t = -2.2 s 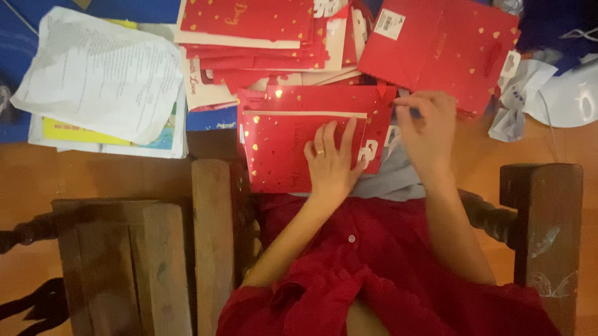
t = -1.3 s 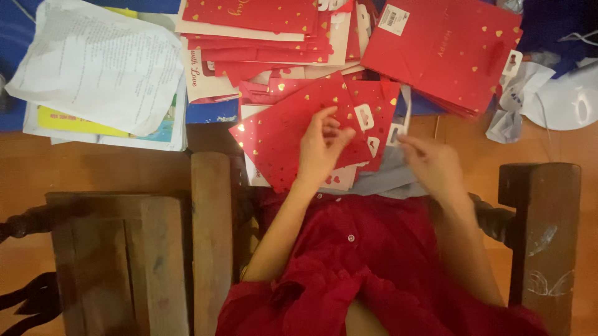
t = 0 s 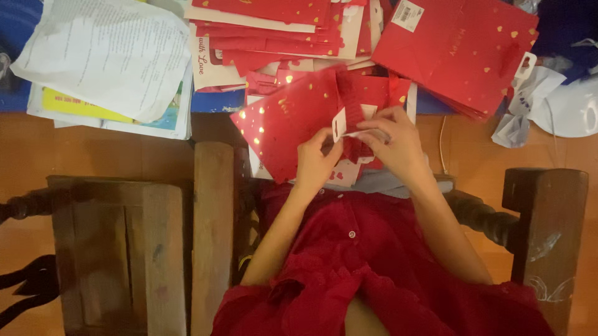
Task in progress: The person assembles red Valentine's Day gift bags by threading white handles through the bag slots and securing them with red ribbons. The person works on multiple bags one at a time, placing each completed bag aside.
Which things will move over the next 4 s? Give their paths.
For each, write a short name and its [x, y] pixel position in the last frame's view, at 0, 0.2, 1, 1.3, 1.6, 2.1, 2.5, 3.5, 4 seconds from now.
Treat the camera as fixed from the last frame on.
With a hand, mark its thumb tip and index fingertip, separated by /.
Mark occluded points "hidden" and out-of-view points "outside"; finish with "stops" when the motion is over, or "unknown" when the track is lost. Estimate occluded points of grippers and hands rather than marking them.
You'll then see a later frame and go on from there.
red gift bag with gold hearts: [292, 123] [294, 116] [298, 118] stops
white ribbon handle: [376, 133] [384, 137] [413, 106] [414, 105] [415, 110] [377, 123] [376, 127] [373, 130] [341, 122]
left hand: [341, 140]/[341, 132] [343, 133]/[344, 124] [346, 135]/[347, 127] [346, 136]/[347, 128] [346, 135]/[347, 128] [346, 134]/[348, 127] [347, 136]/[348, 128] [348, 133]/[349, 127] [344, 129]/[339, 110]
right hand: [360, 137]/[362, 122] [359, 139]/[364, 125] [364, 132]/[368, 123] [366, 130]/[369, 124] [382, 139]/[382, 132] [365, 126]/[368, 119] [365, 130]/[367, 124] [359, 132]/[362, 125] [368, 133]/[367, 127]

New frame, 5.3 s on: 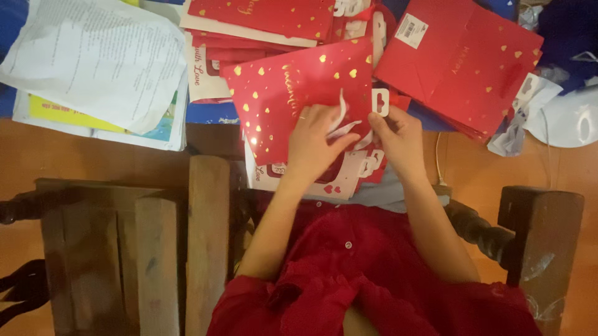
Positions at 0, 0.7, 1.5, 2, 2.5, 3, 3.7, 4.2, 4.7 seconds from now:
red gift bag with gold hearts: [301, 101] [302, 101] [298, 108] [298, 108] [299, 117] [301, 130] [301, 136] stops
white ribbon handle: [342, 121] [300, 134] [343, 152] [347, 146] [338, 150] [342, 161] [362, 107] [366, 103] [383, 94]
left hand: [349, 131]/[339, 113] [229, 117]/[260, 125] [338, 104]/[337, 90] [343, 100]/[339, 92] [350, 110]/[341, 103] [341, 112]/[338, 107] [349, 109]/[338, 112] stops
right hand: [372, 115]/[367, 117] [369, 114]/[366, 112] [365, 119]/[365, 115] [364, 118]/[364, 114] [366, 130]/[366, 119] [362, 122]/[358, 106] [381, 104]/[383, 96] [371, 103]/[374, 98] [372, 101]/[377, 97]

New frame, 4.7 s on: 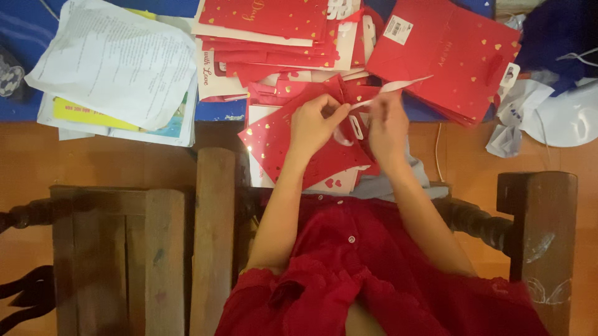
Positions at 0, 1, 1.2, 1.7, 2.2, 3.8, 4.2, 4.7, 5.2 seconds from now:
red gift bag with gold hearts: [303, 135] [306, 132] [306, 131] [300, 125] [319, 135] [309, 102] [304, 101] [301, 98] [296, 98]
white ribbon handle: [378, 93] [362, 103] [370, 103] [333, 116] [352, 137] hidden hidden hidden [352, 93]
red ribbon handle: hidden hidden hidden hidden hidden hidden hidden [391, 84] [360, 113]
left hand: [348, 107]/[338, 113] [324, 107]/[319, 114] [327, 109]/[319, 112] [320, 113]/[312, 120] [332, 119]/[324, 122] [375, 121]/[355, 108] [370, 122]/[352, 112] [365, 119]/[349, 109] [344, 116]/[338, 113]
right hand: [369, 101]/[373, 97] [395, 97]/[391, 91] [400, 102]/[391, 89] [358, 140]/[340, 117] [370, 124]/[376, 103] outside outside [434, 71]/[441, 62] [397, 88]/[399, 84]

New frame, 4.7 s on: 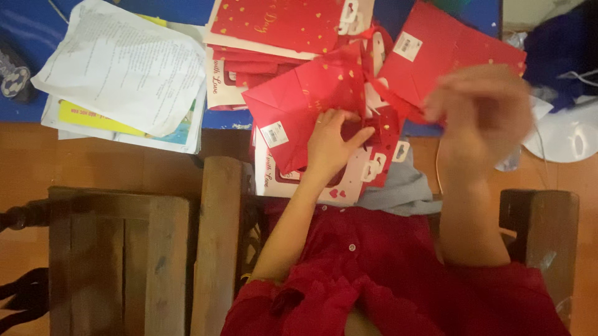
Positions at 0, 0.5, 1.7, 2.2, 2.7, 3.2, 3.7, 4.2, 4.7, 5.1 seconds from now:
red ribbon handle: [400, 101] [366, 125] [351, 122] [359, 176] [365, 171] [338, 120] [329, 114] [324, 126] [336, 107] [340, 124]
left hand: [370, 131]/[354, 120] [348, 127]/[343, 123] [347, 127]/[344, 116] [351, 128]/[347, 117] [343, 122]/[342, 117] [348, 126]/[346, 114] [331, 116]/[336, 109] [297, 122]/[303, 118] [327, 99]/[330, 90] [340, 103]/[338, 94]
right hand: [443, 90]/[451, 82] [403, 102]/[405, 99] [360, 131]/[361, 126] [365, 123]/[367, 118] [361, 124]/[362, 119] [363, 128]/[361, 123] [365, 121]/[362, 122] [365, 114]/[371, 124] [364, 117]/[364, 100] [364, 120]/[366, 89]

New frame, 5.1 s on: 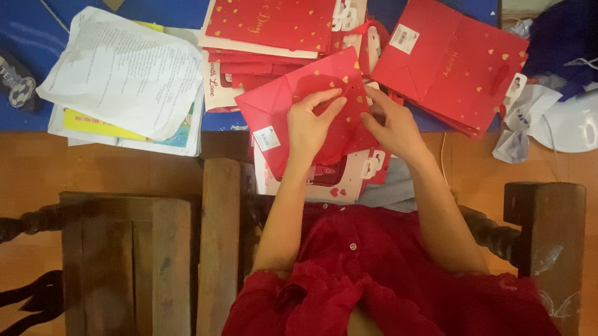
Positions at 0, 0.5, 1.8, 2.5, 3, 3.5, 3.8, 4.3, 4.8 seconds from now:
red gift bag with gold hearts: [306, 112] [302, 116] [311, 131] [310, 133] [310, 132] [306, 136] [311, 138] [318, 127] [312, 116]
red ribbon handle: [340, 121] [341, 127] [346, 115] [344, 116] [344, 122] [391, 97] [357, 111] [356, 128] hidden
left hand: [339, 100]/[337, 91] [339, 102]/[336, 99] [340, 114]/[335, 102] [337, 111]/[333, 103] [331, 103]/[331, 101] [372, 129]/[339, 91] [359, 133]/[345, 94] [355, 142]/[348, 97] [355, 133]/[339, 87]
right hand: [364, 116]/[365, 85] [359, 126]/[355, 93] [381, 93]/[381, 91] [367, 105]/[366, 99] [378, 93]/[379, 91] [398, 100]/[398, 100] [371, 115]/[368, 97] [365, 163]/[362, 156] [377, 152]/[392, 93]

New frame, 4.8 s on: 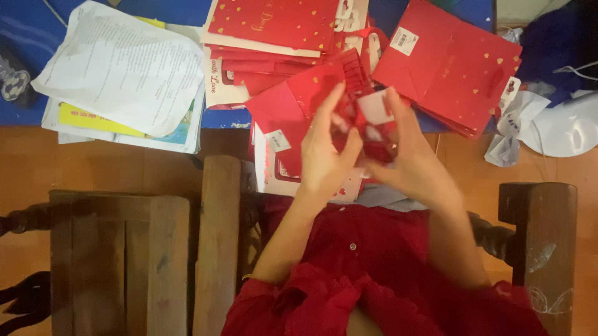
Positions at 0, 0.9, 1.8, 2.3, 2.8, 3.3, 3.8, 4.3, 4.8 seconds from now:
red gift bag with gold hearts: [313, 114] [423, 63] [425, 70] stops
bunch of red and white ribbons: hidden hidden outside outside [354, 29] [361, 66] stops
red ribbon handle: hidden hidden hidden hidden [325, 48] [358, 106] [456, 222] [422, 186] [367, 151]
white gift bag with pink print: [310, 174] [310, 174] [310, 174] [310, 174] [310, 174] [310, 174] [310, 174] [305, 150] [300, 139]
left hand: [355, 132]/[340, 86] [356, 128]/[355, 102] outside outside [325, 85]/[321, 80] [354, 145]/[346, 135] [361, 178]/[352, 142] [345, 173]/[340, 144] [340, 152]/[338, 142]
right hand: [376, 152]/[392, 94] [380, 99]/[382, 73] outside outside [392, 76]/[403, 56] [355, 148]/[353, 132] [459, 172]/[465, 152] [407, 143]/[401, 139] [361, 146]/[366, 136]

